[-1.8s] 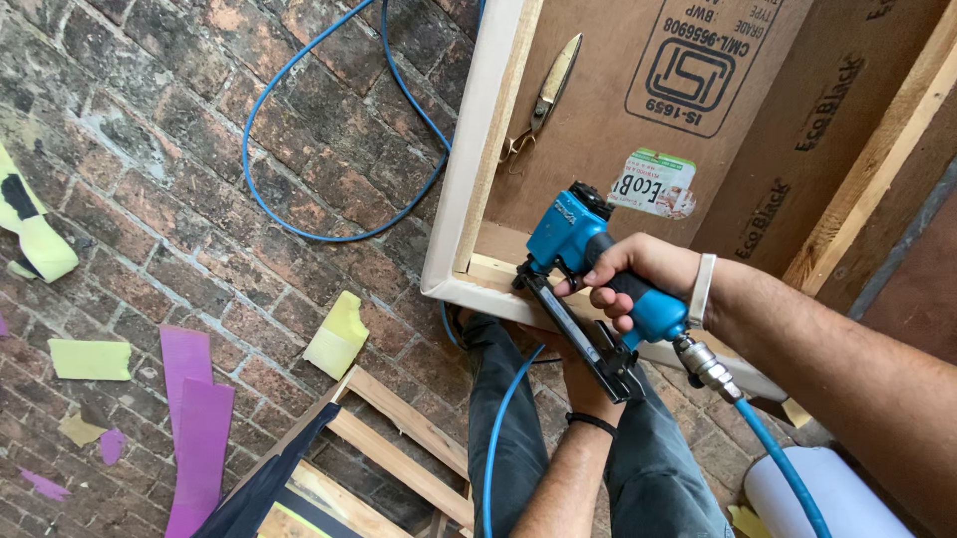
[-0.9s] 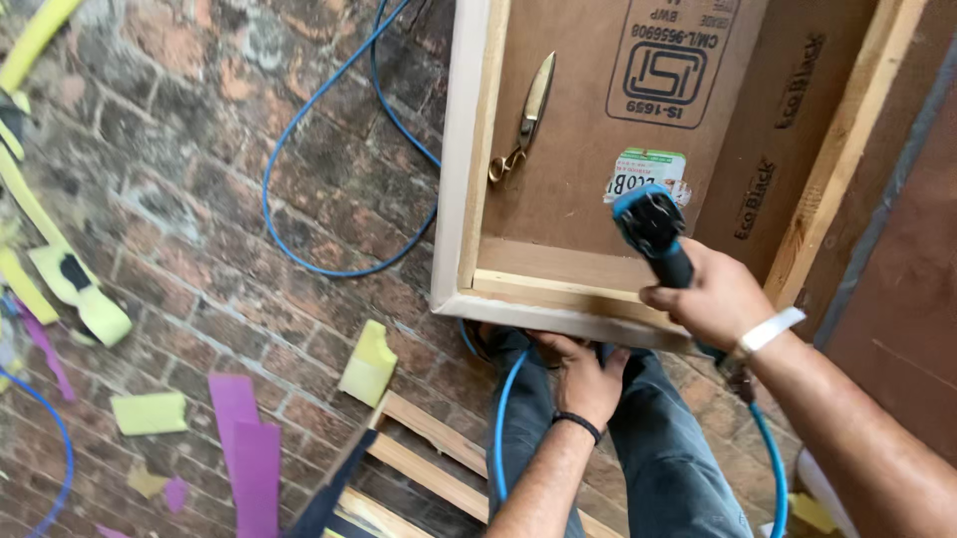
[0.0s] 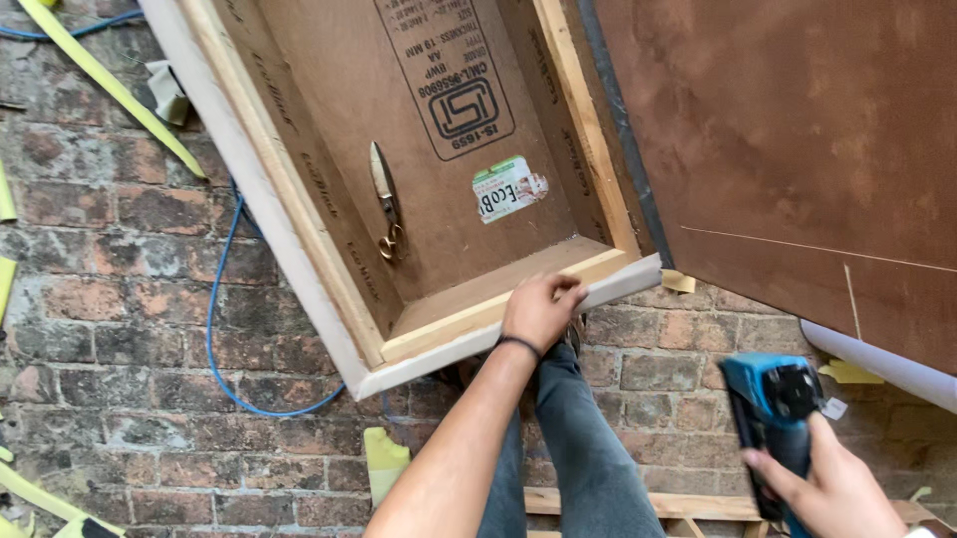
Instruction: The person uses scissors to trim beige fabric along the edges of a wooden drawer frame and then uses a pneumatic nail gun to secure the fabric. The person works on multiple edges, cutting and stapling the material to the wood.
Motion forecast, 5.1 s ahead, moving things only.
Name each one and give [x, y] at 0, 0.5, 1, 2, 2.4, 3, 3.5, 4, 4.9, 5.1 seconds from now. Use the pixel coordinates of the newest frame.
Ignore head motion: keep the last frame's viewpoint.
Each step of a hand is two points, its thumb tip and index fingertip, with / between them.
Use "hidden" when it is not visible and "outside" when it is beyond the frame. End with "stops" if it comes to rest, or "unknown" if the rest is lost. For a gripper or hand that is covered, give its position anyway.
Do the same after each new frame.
blue pneumatic nail gun: [775, 418] [715, 335] [712, 308] [688, 263] [677, 260] [676, 255] [668, 255] [671, 261] [644, 271] [656, 264]
beige fabric: [561, 303] [631, 278] [635, 285] [593, 318] [574, 319] [561, 325] [555, 322] [552, 327] [531, 336] [530, 336]
left hand: [582, 289]/[575, 281] [640, 256]/[625, 251] [645, 265]/[627, 266] [635, 271]/[629, 265] [608, 269]/[610, 260] [633, 319]/[638, 285] [639, 319]/[637, 289] [603, 332]/[594, 313] [548, 301]/[555, 296] [547, 300]/[556, 295]
right hand: [745, 452]/[781, 421] [694, 371]/[728, 347] [692, 336]/[726, 286] [683, 282]/[698, 292] [682, 277]/[693, 283] [674, 272]/[687, 276] [670, 271]/[679, 275] [674, 277]/[683, 275] [645, 284]/[661, 283] [657, 276]/[665, 277]

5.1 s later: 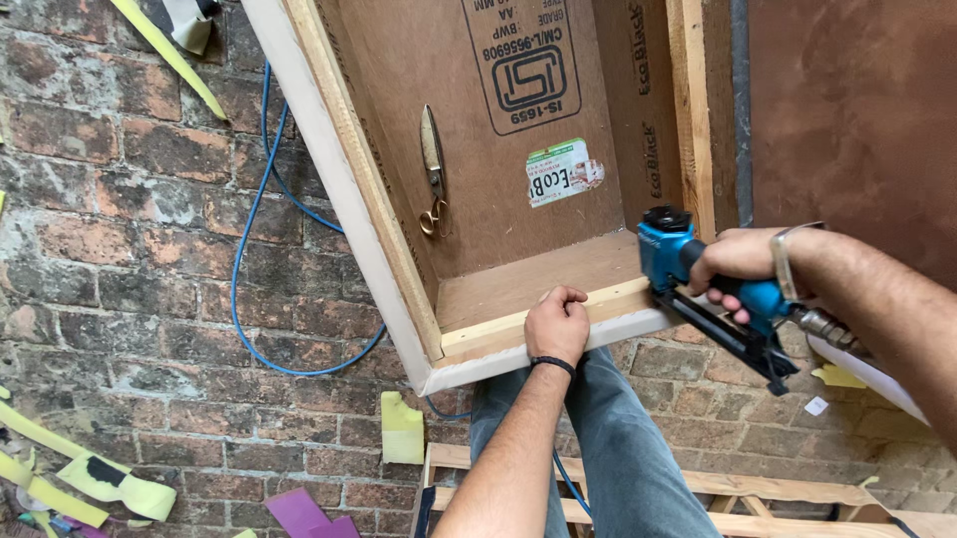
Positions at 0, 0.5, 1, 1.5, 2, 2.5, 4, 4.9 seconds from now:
blue pneumatic nail gun: [698, 281] [710, 266] outside [905, 419] [660, 306] [618, 247] [624, 267] [624, 267]
large brass-handled scissors: [434, 173] [434, 173] [434, 173] [434, 173] [434, 173] [434, 173] [538, 142] [665, 323]
beige fabric: [553, 348] [559, 341] [583, 337] [583, 337] [583, 337] [583, 337] [583, 337] [675, 310]
left hand: [571, 303]/[580, 298] [573, 304]/[578, 302] [573, 309]/[576, 310] [569, 310]/[562, 310] [546, 311]/[537, 313] [553, 309]/[545, 312] [567, 192]/[559, 177] [696, 347]/[704, 327]
right hand: [697, 294]/[707, 298] [700, 297]/[707, 281] [834, 503]/[816, 449] [772, 427]/[761, 379] [688, 313]/[669, 285] [596, 247]/[593, 223] [580, 275]/[588, 248] [627, 377]/[623, 371]

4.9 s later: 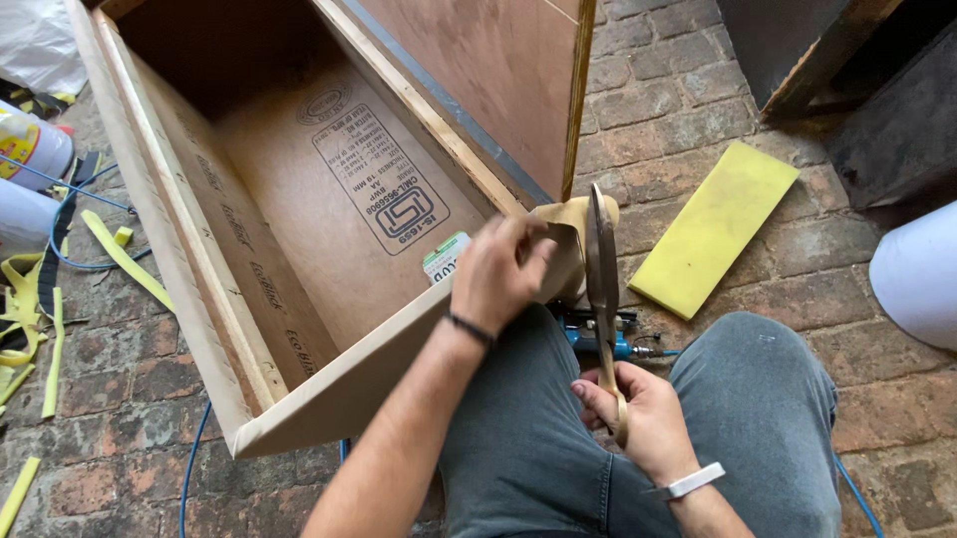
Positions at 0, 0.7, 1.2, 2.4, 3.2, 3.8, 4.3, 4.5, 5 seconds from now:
large brass-handled scissors: [604, 314] [576, 319] [577, 320] [576, 313] [583, 315] [584, 307] [584, 315] [615, 324] [624, 296]
beige fabric: [546, 254] [544, 243] [543, 239] [544, 236] [539, 233] [538, 230] [538, 229] [550, 236] [542, 235]
left hand: [552, 250]/[544, 227] [547, 231]/[551, 222] [548, 231]/[550, 223] [545, 229]/[550, 219] [558, 222]/[577, 240] [562, 218]/[580, 234] [561, 231]/[583, 245] [548, 229]/[548, 222] [535, 206]/[542, 198]
right hand: [579, 388]/[583, 393] [568, 375]/[574, 399] [570, 368]/[581, 400] [571, 357]/[581, 390] [581, 355]/[600, 387] [594, 347]/[603, 384] [592, 361]/[605, 395] [624, 380]/[634, 411] [658, 341]/[670, 376]

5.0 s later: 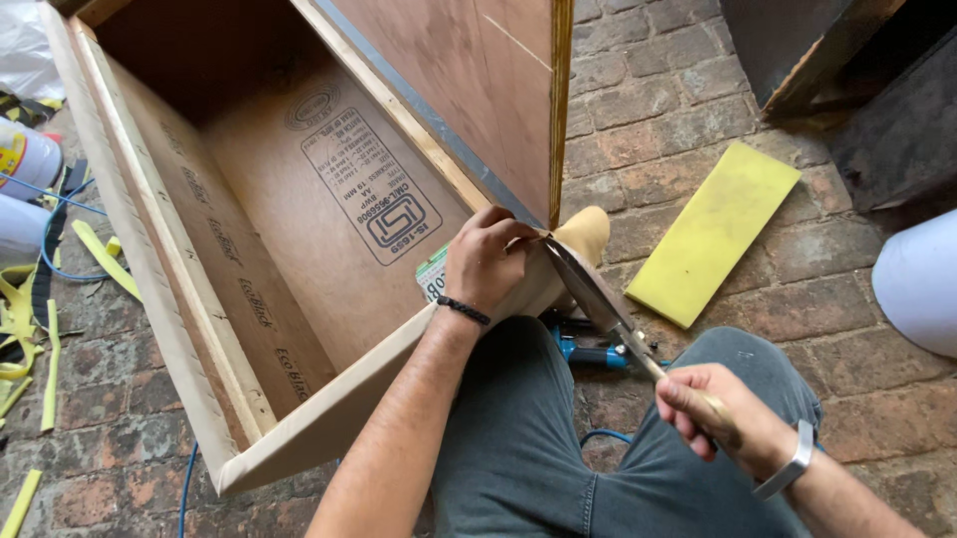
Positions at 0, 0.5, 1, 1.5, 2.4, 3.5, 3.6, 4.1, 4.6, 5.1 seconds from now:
large brass-handled scissors: [625, 332] [622, 304] [617, 323] [607, 322] [657, 287] [575, 299] [575, 299] [616, 272] [619, 297] [637, 347]
beige fabric: [535, 269] [537, 268] [538, 272] [531, 274] [536, 272] [533, 271] [536, 275] [555, 261] [554, 262] [522, 279]
left hand: [525, 243]/[533, 235] [521, 251]/[532, 245] [519, 256]/[526, 252] [518, 253]/[520, 250] [544, 236]/[517, 220] [537, 244]/[527, 234] [536, 246]/[533, 234] [540, 249]/[534, 233] [538, 250]/[537, 236] [582, 321]/[588, 311]
right hand: [661, 385]/[674, 421] [665, 339]/[688, 374] [644, 362]/[681, 393] [634, 367]/[665, 396] [651, 337]/[658, 361] [556, 262]/[562, 231] [567, 263]/[568, 243] [619, 315]/[635, 300] [610, 286]/[610, 294] [584, 435]/[574, 415]

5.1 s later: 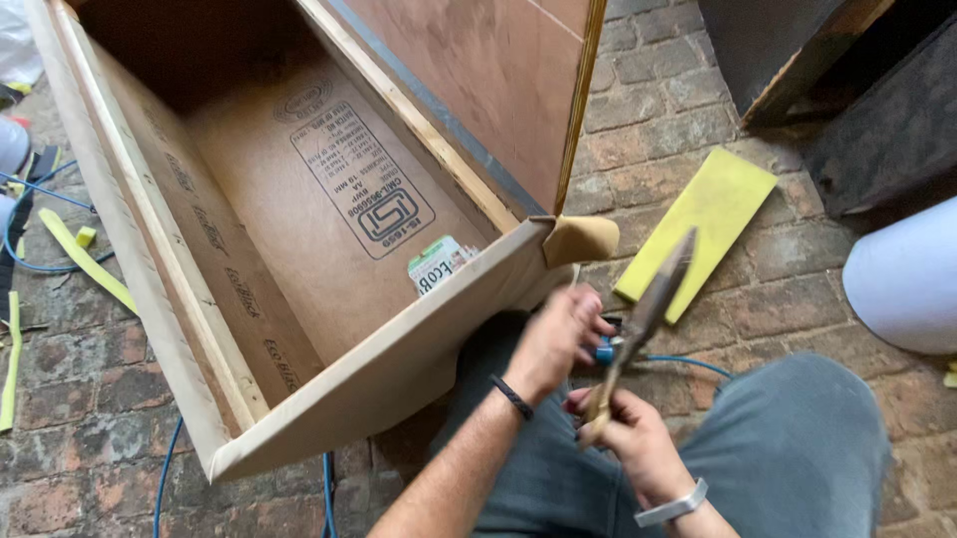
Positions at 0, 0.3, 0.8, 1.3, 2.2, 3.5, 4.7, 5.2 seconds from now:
large brass-handled scissors: [636, 332] [589, 350] [574, 349] [581, 346] [615, 333] [626, 319] [615, 318] [589, 350]
beige fabric: [526, 260] [526, 260] [532, 266] [542, 261] stops
left hand: [588, 301]/[591, 294] [585, 346]/[600, 369] [541, 231]/[542, 217] [547, 236]/[548, 224] [543, 241]/[548, 231] [539, 221]/[534, 214] [539, 205]/[532, 202] [550, 234]/[544, 225]
right hand: [585, 418]/[574, 400] [608, 346]/[604, 318] [550, 265]/[539, 275] [551, 274]/[546, 278] [562, 259]/[562, 282] [597, 240]/[586, 252] [619, 390]/[631, 400] [606, 406]/[601, 440]

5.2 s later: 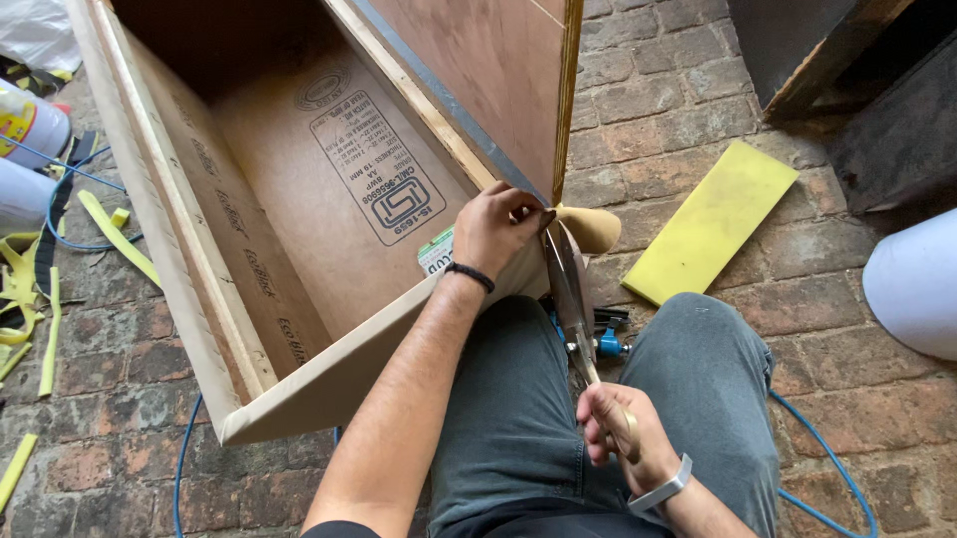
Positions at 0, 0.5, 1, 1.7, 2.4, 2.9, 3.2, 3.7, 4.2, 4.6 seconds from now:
large brass-handled scissors: [579, 332] [550, 333] [517, 318] [520, 324] [542, 329] [556, 352] [584, 373] [678, 333] [627, 269] [621, 257]
beige fabric: [538, 242] [537, 245] [540, 232] [548, 232] [547, 230] [540, 224] [529, 227] [525, 224] [509, 235] [513, 238]
left hand: [542, 215]/[537, 207] [539, 224]/[537, 215] [541, 221]/[543, 215] [540, 229]/[542, 224] [538, 223]/[545, 216] [531, 217]/[531, 210] [519, 223]/[522, 217] [515, 224]/[516, 213] [488, 222]/[488, 219] [496, 228]/[496, 226]
right hand: [592, 386]/[586, 420] [529, 379]/[528, 413] [476, 352]/[474, 388] [473, 345]/[486, 384] [498, 362]/[518, 388] [535, 402]/[529, 426] [569, 431]/[573, 454] [704, 400]/[727, 405] [675, 296]/[693, 299] [673, 261]/[681, 276]

